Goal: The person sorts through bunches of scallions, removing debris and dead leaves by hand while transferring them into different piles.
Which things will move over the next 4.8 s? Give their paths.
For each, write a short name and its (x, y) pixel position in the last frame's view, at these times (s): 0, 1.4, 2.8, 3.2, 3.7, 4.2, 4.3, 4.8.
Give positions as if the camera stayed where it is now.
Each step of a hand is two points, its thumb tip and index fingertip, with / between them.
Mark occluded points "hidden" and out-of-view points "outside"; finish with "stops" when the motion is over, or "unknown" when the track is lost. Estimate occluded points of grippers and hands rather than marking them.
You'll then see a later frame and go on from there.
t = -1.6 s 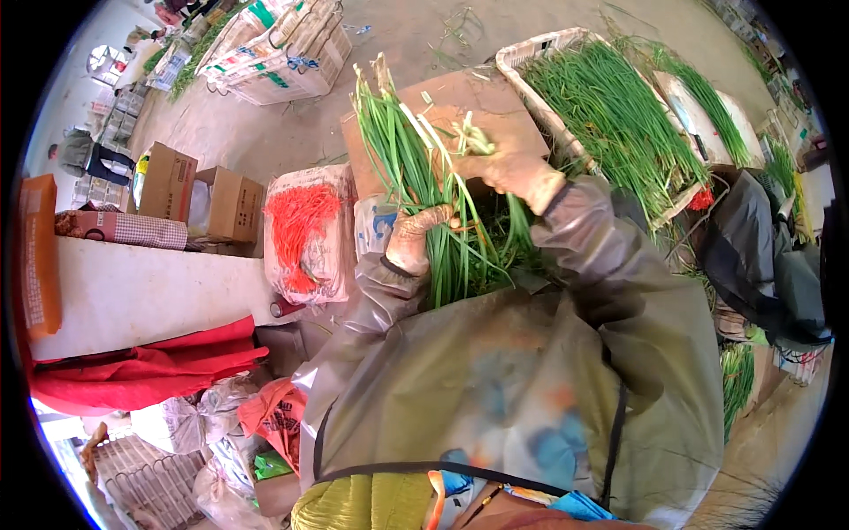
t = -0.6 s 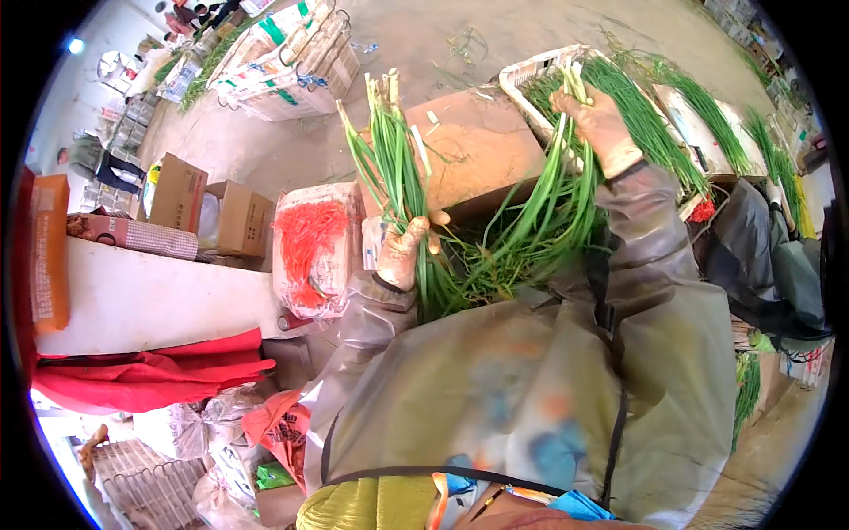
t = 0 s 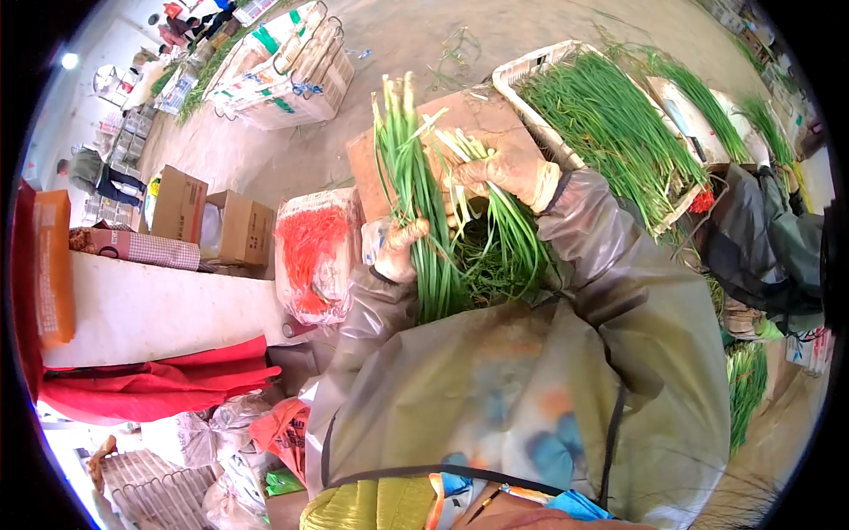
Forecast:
bunch of peeled scallions: (504, 209) (523, 199) (493, 209) (499, 215) (534, 169) (529, 174) (551, 164) (501, 210)
bunch of unpeeled scallions: (415, 192) (448, 198) (436, 197) (417, 200) (418, 197) (402, 215) (395, 221) (415, 204)
left hand: (430, 225)/(437, 198) (446, 196)/(465, 202) (440, 203)/(459, 197) (425, 203)/(441, 200) (416, 206)/(449, 188) (395, 218)/(414, 210) (388, 217)/(410, 212) (434, 219)/(444, 203)
right hand: (460, 173)/(444, 154) (497, 143)/(487, 146) (456, 182)/(449, 152) (468, 169)/(465, 157) (494, 107)/(496, 92) (511, 100)/(517, 101) (552, 78)/(562, 81) (458, 159)/(452, 143)

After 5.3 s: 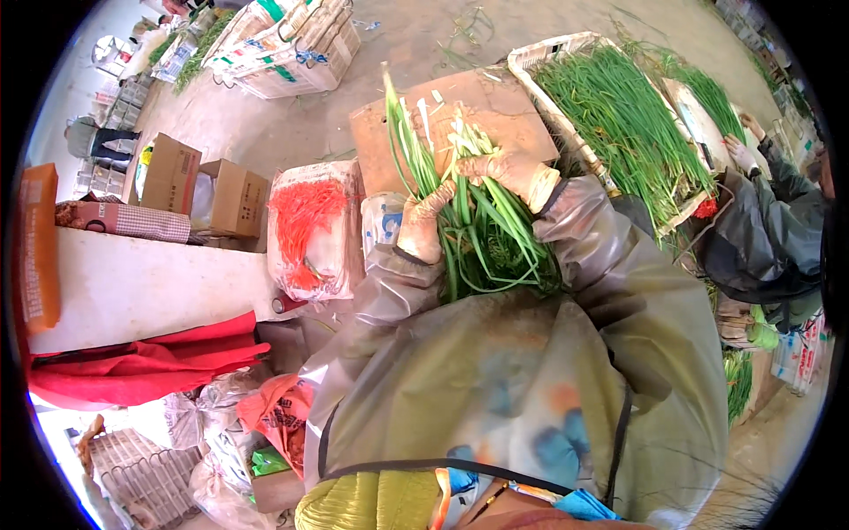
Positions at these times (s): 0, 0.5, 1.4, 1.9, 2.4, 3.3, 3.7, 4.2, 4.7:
bunch of peeled scallions: (496, 205) (521, 204) (487, 205) (511, 203) (537, 163) (572, 144) (514, 192) (570, 188) (520, 209)
bunch of unpeeled scallions: (423, 175) (433, 182) (425, 180) (448, 161) (441, 189) (431, 158) (459, 180) (408, 189) (455, 186)
left hand: (449, 186)/(456, 175) (456, 195)/(463, 186) (454, 197)/(463, 192) (478, 185)/(474, 171) (464, 199)/(462, 199) (453, 173)/(459, 166) (463, 198)/(480, 187) (423, 195)/(444, 176) (470, 208)/(481, 198)
right hand: (456, 170)/(452, 147) (494, 150)/(483, 142) (459, 170)/(455, 147) (477, 174)/(477, 169) (543, 121)/(538, 121) (570, 102)/(566, 100) (482, 156)/(477, 144) (567, 119)/(581, 113) (487, 173)/(486, 162)

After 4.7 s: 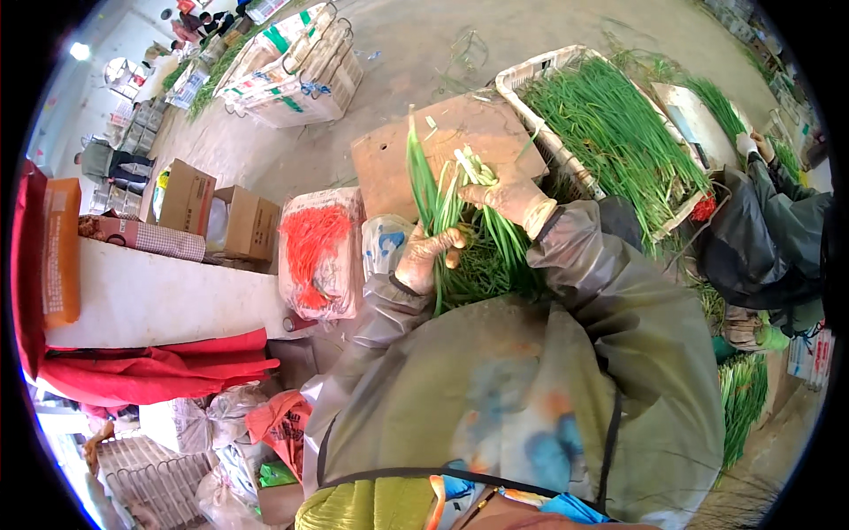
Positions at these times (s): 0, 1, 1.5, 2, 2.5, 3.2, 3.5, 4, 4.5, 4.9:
bunch of peeled scallions: (499, 223) (511, 209) (493, 228) (574, 184) (485, 230) (490, 222) (482, 230) (533, 197) (479, 224) (524, 192)
bunch of unpeeled scallions: (434, 205) (428, 213) (421, 208) (384, 205) (416, 207) (414, 204) (416, 197) (403, 204) (424, 188) (409, 185)
left hand: (447, 225)/(460, 215) (439, 225)/(451, 224) (440, 221)/(448, 214) (407, 215)/(411, 210) (440, 217)/(447, 211) (427, 209)/(437, 202) (445, 209)/(446, 202) (424, 210)/(431, 202) (450, 212)/(450, 201) (439, 208)/(434, 194)
right hand: (464, 192)/(465, 181) (479, 169)/(479, 163) (459, 202)/(461, 195) (568, 118)/(576, 120) (450, 202)/(449, 193) (464, 185)/(461, 178) (453, 199)/(455, 189) (522, 157)/(518, 144) (445, 183)/(446, 177) (525, 144)/(520, 137)

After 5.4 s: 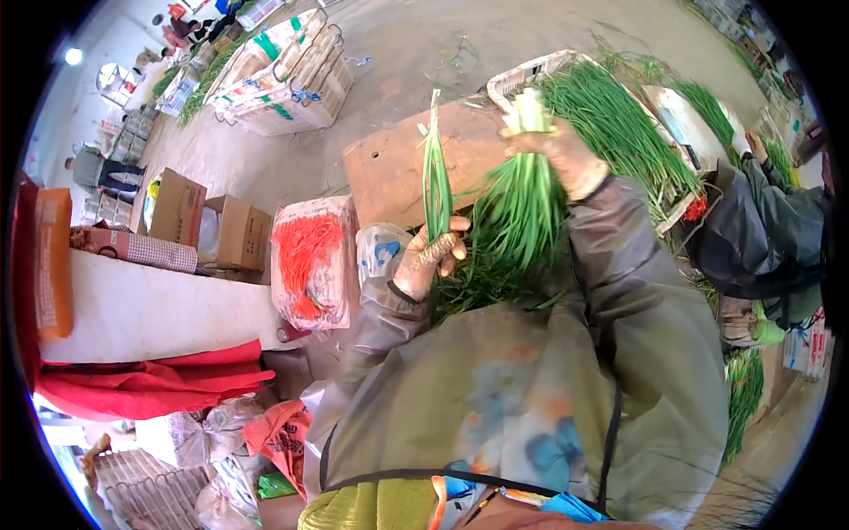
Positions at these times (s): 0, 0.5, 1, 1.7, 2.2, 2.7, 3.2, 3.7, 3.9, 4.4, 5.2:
bunch of peeled scallions: (525, 185) (486, 222) (501, 211) (475, 208) (494, 211) (522, 184) (579, 87) (468, 199) (482, 239) (447, 236) (350, 170)
bunch of unpeeled scallions: (436, 196) (433, 210) (437, 217) (442, 209) hidden hidden hidden hidden hidden hidden hidden
left hand: (450, 237)/(463, 227) (436, 243)/(453, 236) (428, 244)/(451, 252) (437, 242)/(449, 236) (443, 201)/(450, 199) (443, 227)/(441, 216) (444, 261)/(455, 243) (455, 141)/(469, 110) (476, 195)/(493, 188) (408, 166)/(422, 157) (225, 185)/(236, 181)
right hand: (517, 141)/(506, 123) (456, 180)/(454, 157) (476, 181)/(471, 174) (453, 167)/(457, 131) (472, 189)/(473, 161) (507, 142)/(505, 132) (566, 7)/outside (447, 119)/(434, 106) (443, 153)/(449, 113) (439, 114)/(421, 102) (467, 242)/(456, 223)

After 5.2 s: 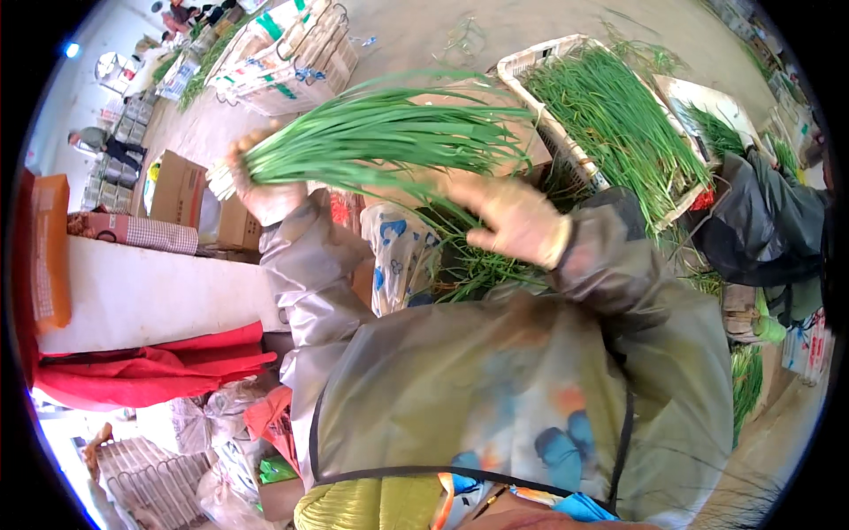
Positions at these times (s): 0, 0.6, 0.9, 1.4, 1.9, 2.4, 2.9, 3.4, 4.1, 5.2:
bunch of peeled scallions: (358, 143) (436, 162) (423, 210) (410, 189) (447, 164) (461, 188) (466, 202) (448, 231) (459, 195) (527, 151)
single scallion stalk: hidden hidden hidden hidden hidden (507, 190) (547, 124) (588, 105) hidden hidden
left hand: (225, 160)/(238, 155) (521, 226)/(515, 223) (483, 255)/(481, 255) (456, 258)/(451, 257) (505, 230)/(501, 224) (534, 233)/(530, 222) (513, 237)/(519, 222) (456, 231)/(436, 147) (338, 168)/(349, 160) (333, 150)/(327, 155)
right hand: (480, 221)/(469, 201) (575, 197)/(573, 188) (493, 166)/(490, 160) (522, 186)/(523, 179) (443, 162)/(438, 153) (496, 156)/(495, 163) (524, 137)/(513, 139) (617, 38)/(602, 32) (444, 204)/(447, 187) (502, 141)/(506, 132)

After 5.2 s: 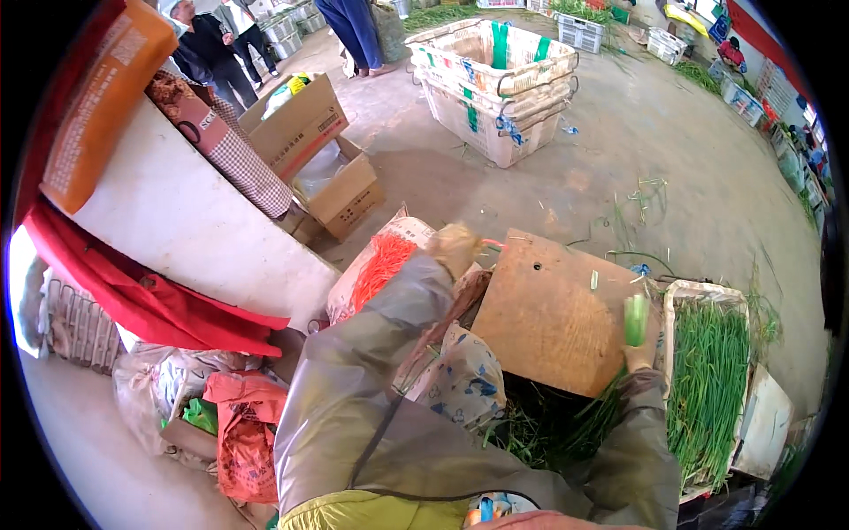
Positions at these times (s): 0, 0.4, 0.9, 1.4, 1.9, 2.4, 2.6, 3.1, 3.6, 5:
bunch of peeled scallions: (626, 371) (632, 416) (579, 363) (574, 356) stops
red tying string: (488, 244) (621, 321) (615, 331) (603, 320) stops
bunch of scallions with dead leaves: hidden hidden hidden (717, 422) (709, 403) (715, 412) (732, 413) (711, 391) (720, 376) (589, 506)
left hand: (485, 249)/(474, 245) (577, 297)/(573, 290) (557, 307)/(552, 305) (541, 294)/(551, 280) (570, 405)/(581, 398) (570, 428)/(583, 421) (565, 432)/(578, 425) (565, 444)/(573, 435) (565, 445)/(574, 436) (553, 496)/(575, 486)
right hand: (617, 349)/(625, 341) (642, 392)/(646, 385) (585, 330)/(591, 323) (684, 410)/(690, 405) (696, 443)/(705, 444) (701, 458)/(710, 451) (707, 462)/(714, 461) (700, 450)/(707, 447) (734, 443)/(738, 438) (676, 475)/(681, 450)

